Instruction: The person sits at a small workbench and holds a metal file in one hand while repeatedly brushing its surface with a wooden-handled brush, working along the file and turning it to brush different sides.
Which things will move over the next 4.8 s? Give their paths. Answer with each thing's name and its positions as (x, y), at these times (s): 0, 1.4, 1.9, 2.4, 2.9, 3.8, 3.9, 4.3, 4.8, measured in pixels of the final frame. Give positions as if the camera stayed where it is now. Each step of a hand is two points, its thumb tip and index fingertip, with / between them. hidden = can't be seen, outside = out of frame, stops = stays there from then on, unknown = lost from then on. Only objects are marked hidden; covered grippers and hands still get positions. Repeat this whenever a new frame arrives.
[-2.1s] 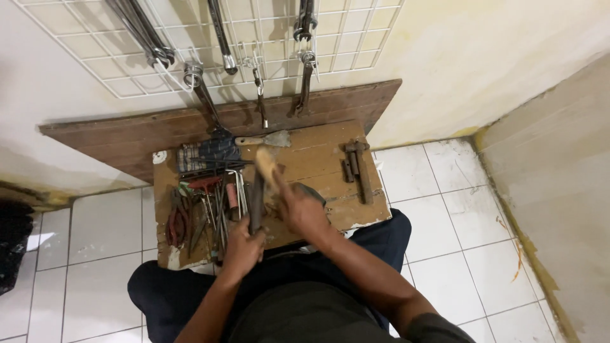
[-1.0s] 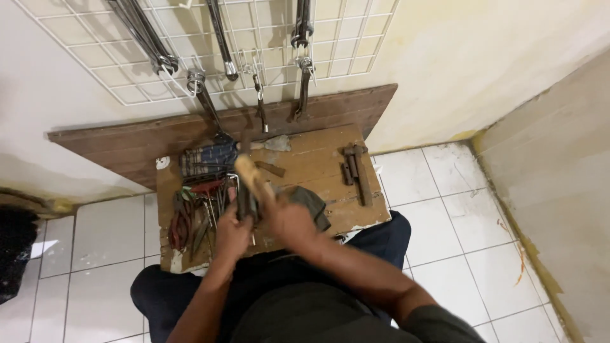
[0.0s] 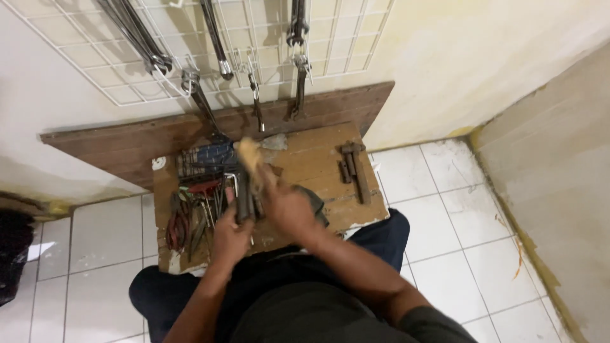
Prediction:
dark metal file: (242, 183) (255, 177) (257, 177) (260, 176) (253, 178) (258, 178) (244, 178) (250, 181) (235, 175)
wooden-handled wire brush: (256, 165) (267, 145) (274, 139) (274, 138) (264, 151) (270, 149) (256, 174) (263, 163) (248, 186)
left hand: (247, 217)/(242, 201) (259, 222)/(254, 205) (261, 230)/(254, 211) (263, 224)/(259, 212) (259, 223)/(257, 214) (264, 232)/(255, 214) (247, 219)/(232, 197) (256, 223)/(252, 212) (241, 212)/(233, 199)
right hand: (268, 196)/(262, 164) (271, 177)/(271, 143) (269, 166)/(276, 135) (276, 168)/(279, 134) (270, 179)/(268, 147) (274, 179)/(274, 146) (265, 204)/(262, 172) (273, 191)/(269, 159) (257, 216)/(250, 185)

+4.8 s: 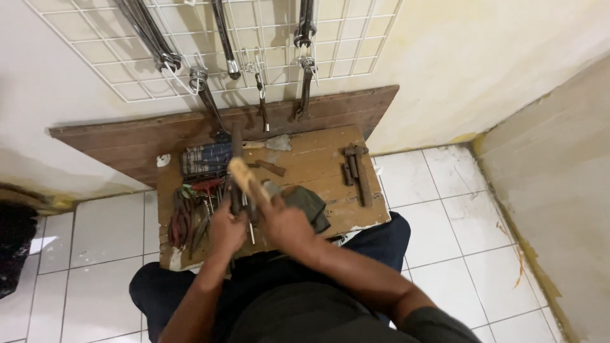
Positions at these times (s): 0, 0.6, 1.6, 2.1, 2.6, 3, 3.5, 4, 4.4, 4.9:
dark metal file: (236, 173) (249, 181) (257, 178) (257, 175) (248, 180) (259, 179) (252, 170) (244, 174) (254, 174) (241, 176)
wooden-handled wire brush: (249, 184) (260, 157) (272, 137) (268, 143) (262, 162) (272, 148) (264, 154) (257, 173) (269, 156) (256, 178)
left hand: (242, 210)/(234, 197) (254, 221)/(245, 202) (262, 233)/(254, 214) (260, 226)/(254, 211) (253, 225)/(252, 214) (264, 237)/(257, 217) (258, 209)/(256, 198) (249, 212)/(236, 191) (261, 218)/(255, 201) (251, 213)/(237, 196)
right hand: (258, 214)/(251, 183) (269, 192)/(265, 168) (272, 167)/(276, 132) (270, 171)/(270, 138) (270, 191)/(267, 158) (276, 177)/(275, 145) (271, 185)/(267, 151) (268, 205)/(261, 173) (278, 189)/(275, 152) (271, 209)/(260, 177)

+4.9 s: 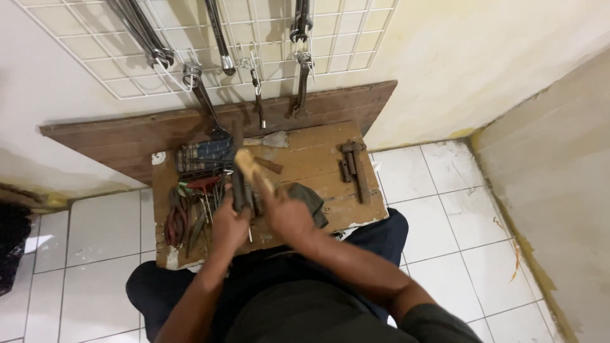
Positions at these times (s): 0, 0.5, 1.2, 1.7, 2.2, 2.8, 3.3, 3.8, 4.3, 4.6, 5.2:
dark metal file: (238, 172) (244, 167) (250, 170) (260, 167) (257, 170) (239, 166) (240, 170) (242, 165) (250, 164) (245, 166) (236, 169)
wooden-handled wire brush: (254, 174) (278, 150) (263, 142) (272, 133) (268, 140) (248, 178) (251, 157) (258, 142) (261, 139) (255, 132) (251, 160)
left hand: (248, 209)/(235, 192) (248, 208)/(230, 184) (254, 209)/(243, 192) (260, 219)/(251, 199) (259, 217)/(246, 195) (246, 204)/(230, 186) (246, 204)/(233, 187) (251, 206)/(235, 184) (258, 204)/(248, 186) (253, 204)/(239, 184) (241, 202)/(238, 192)
right hand: (269, 205)/(257, 173) (283, 183)/(284, 147) (276, 171)/(267, 141) (272, 163)/(274, 129) (273, 163)/(267, 127) (259, 207)/(252, 174) (258, 185)/(255, 151) (264, 173)/(262, 140) (267, 166)/(264, 134) (259, 162)/(260, 127) (262, 189)/(256, 158)

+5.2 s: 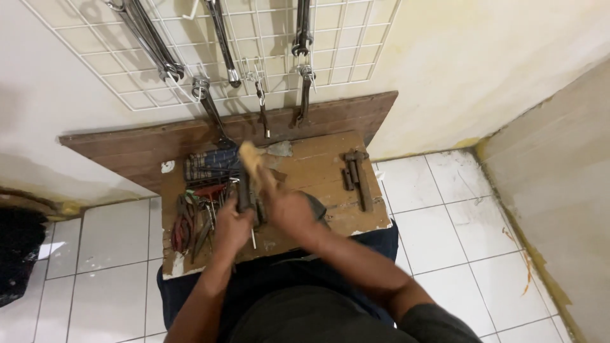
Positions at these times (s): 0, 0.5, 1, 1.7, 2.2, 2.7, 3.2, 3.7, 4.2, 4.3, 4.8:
dark metal file: (243, 177) (260, 178) (254, 183) (237, 182) (243, 184) (246, 185) (257, 182) (262, 181) (258, 181) (243, 185) (240, 186)
wooden-handled wire brush: (257, 168) (247, 185) (268, 161) (256, 181) (263, 168) (289, 163) (268, 152) (268, 147) (263, 153) (256, 182) (251, 195)
left hand: (247, 209)/(244, 199) (259, 217)/(256, 202) (260, 220)/(251, 202) (244, 211)/(241, 201) (249, 218)/(248, 208) (248, 208)/(251, 204) (262, 224)/(257, 213) (269, 219)/(267, 211) (263, 218)/(261, 206) (248, 218)/(242, 195) (242, 219)/(233, 206)
right hand: (268, 196)/(262, 166) (254, 212)/(250, 182) (273, 190)/(270, 159) (263, 210)/(258, 177) (273, 199)/(270, 166) (290, 184)/(292, 160) (270, 174)/(269, 145) (274, 172)/(273, 142) (270, 178)/(267, 146) (266, 210)/(259, 179) (262, 222)/(253, 190)

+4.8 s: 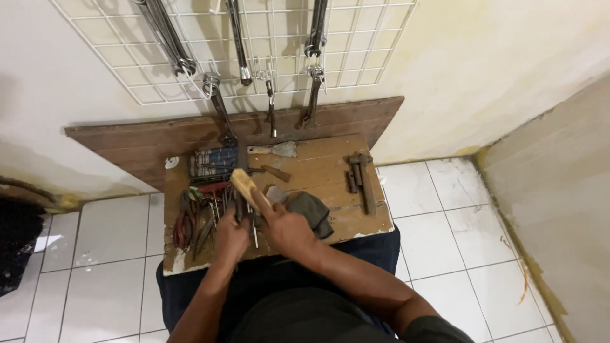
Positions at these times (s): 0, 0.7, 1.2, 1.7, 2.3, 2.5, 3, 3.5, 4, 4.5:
dark metal file: (240, 185) (251, 184) (244, 186) (233, 178) (246, 184) (249, 183) (240, 184) (241, 184) (243, 191) (252, 193)
wooden-handled wire brush: (252, 193) (265, 159) (256, 169) (254, 185) (258, 163) (258, 153) (252, 179) (250, 196) (253, 186) (260, 163)
left hand: (241, 218)/(233, 205) (255, 221)/(242, 205) (250, 219)/(250, 210) (243, 206)/(242, 200) (254, 219)/(252, 210) (257, 218)/(258, 210) (249, 213)/(239, 203) (248, 216)/(236, 203) (250, 227)/(238, 209) (258, 228)/(253, 216)
right hand: (262, 222)/(254, 189) (267, 184)/(265, 164) (270, 196)/(261, 166) (261, 212)/(256, 181) (266, 191)/(263, 160) (265, 179)/(259, 150) (259, 212)/(265, 204) (260, 227)/(253, 191) (263, 216)/(258, 183) (271, 193)/(266, 162)

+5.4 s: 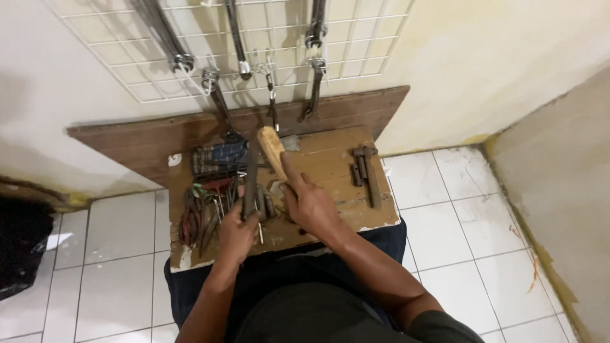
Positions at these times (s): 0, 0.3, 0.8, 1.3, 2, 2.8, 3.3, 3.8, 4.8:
dark metal file: (251, 180) (264, 179) (264, 181) (252, 186) (258, 189) (241, 185) (248, 184) (259, 184) (266, 183)
wooden-handled wire brush: (277, 156) (278, 144) (278, 146) (266, 163) (264, 157) (253, 190) (259, 166) (268, 148) (280, 141)
left hand: (255, 214)/(256, 204) (268, 225)/(266, 213) (269, 228)/(255, 210) (261, 228)/(248, 210) (262, 226)/(249, 208) (248, 225)/(233, 206) (258, 225)/(250, 212) (267, 224)/(245, 188) (269, 236)/(255, 215)
right hand: (283, 189)/(284, 153) (281, 170)/(280, 139) (280, 171)/(280, 139) (274, 186)/(269, 157) (277, 184)/(270, 153) (263, 219)/(256, 188) (270, 202)/(265, 179) (291, 164)/(277, 152) (282, 166)/(283, 133)

